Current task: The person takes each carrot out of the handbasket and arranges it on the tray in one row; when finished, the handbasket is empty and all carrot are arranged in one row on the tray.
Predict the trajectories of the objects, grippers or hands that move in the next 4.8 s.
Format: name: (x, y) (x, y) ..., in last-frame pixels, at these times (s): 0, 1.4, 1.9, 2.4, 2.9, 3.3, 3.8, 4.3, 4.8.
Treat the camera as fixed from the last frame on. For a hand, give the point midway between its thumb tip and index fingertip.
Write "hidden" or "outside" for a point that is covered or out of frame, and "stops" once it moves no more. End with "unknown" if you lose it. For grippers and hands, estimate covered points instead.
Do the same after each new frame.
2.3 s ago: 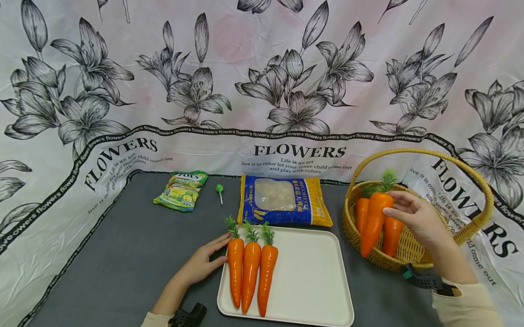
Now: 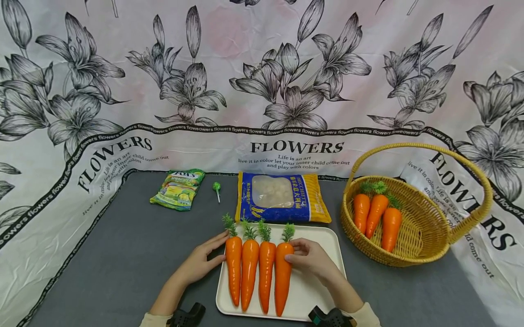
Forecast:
right hand: (289, 249) (321, 228) (359, 214) (396, 199) (398, 199) (397, 205) (395, 212) stops

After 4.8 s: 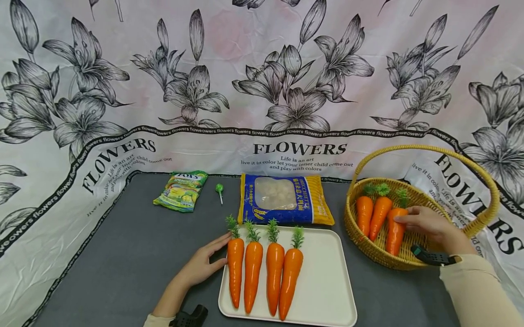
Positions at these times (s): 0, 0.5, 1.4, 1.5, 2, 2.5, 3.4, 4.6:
orange carrot with green top: (395, 232) (397, 228) (400, 221) (393, 226) (342, 253) (306, 275) (305, 280) (307, 281)

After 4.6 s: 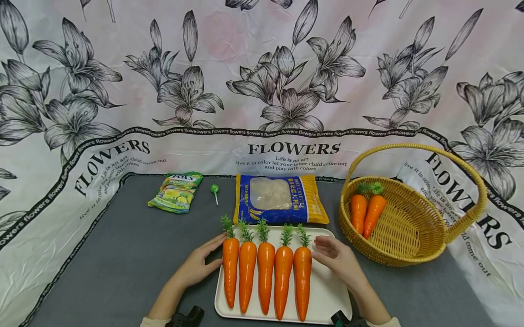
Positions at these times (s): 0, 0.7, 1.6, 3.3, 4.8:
orange carrot with green top: (373, 214) (373, 214) (373, 214) (373, 215) (379, 205)
right hand: (316, 244) (339, 235) (391, 196) (381, 200) (390, 191)

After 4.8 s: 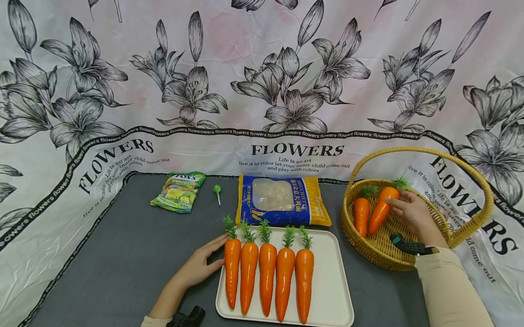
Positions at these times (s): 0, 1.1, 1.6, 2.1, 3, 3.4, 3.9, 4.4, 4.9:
orange carrot with green top: (382, 208) (386, 207) (370, 222) (342, 249) (322, 272) (321, 275) (322, 277) stops
right hand: (394, 193) (397, 188) (380, 203) (351, 227) (326, 248) (325, 249) (322, 251) (326, 251) (335, 249)

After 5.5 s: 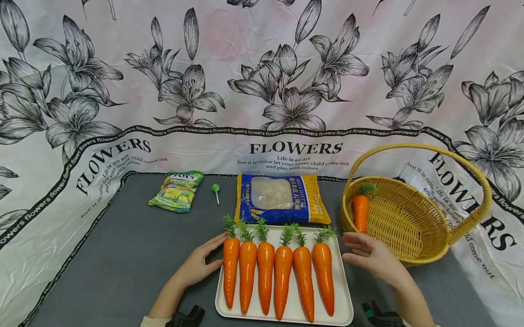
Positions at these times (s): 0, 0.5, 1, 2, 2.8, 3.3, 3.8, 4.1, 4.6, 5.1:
orange carrot with green top: (360, 213) (360, 213) (360, 213) (361, 215) (366, 218) (367, 217) (371, 210) (379, 206) (381, 205) (368, 223)
right hand: (345, 241) (363, 225) (381, 197) (368, 194) (366, 203) (366, 202) (375, 192) (382, 188) (387, 187) (373, 203)

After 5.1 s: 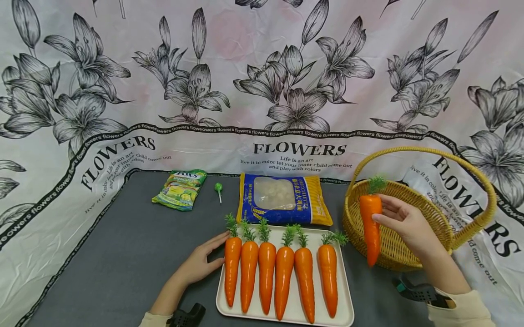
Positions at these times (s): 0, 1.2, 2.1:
orange carrot with green top: (372, 225) (344, 273) hidden
right hand: (376, 206) (348, 246) unknown

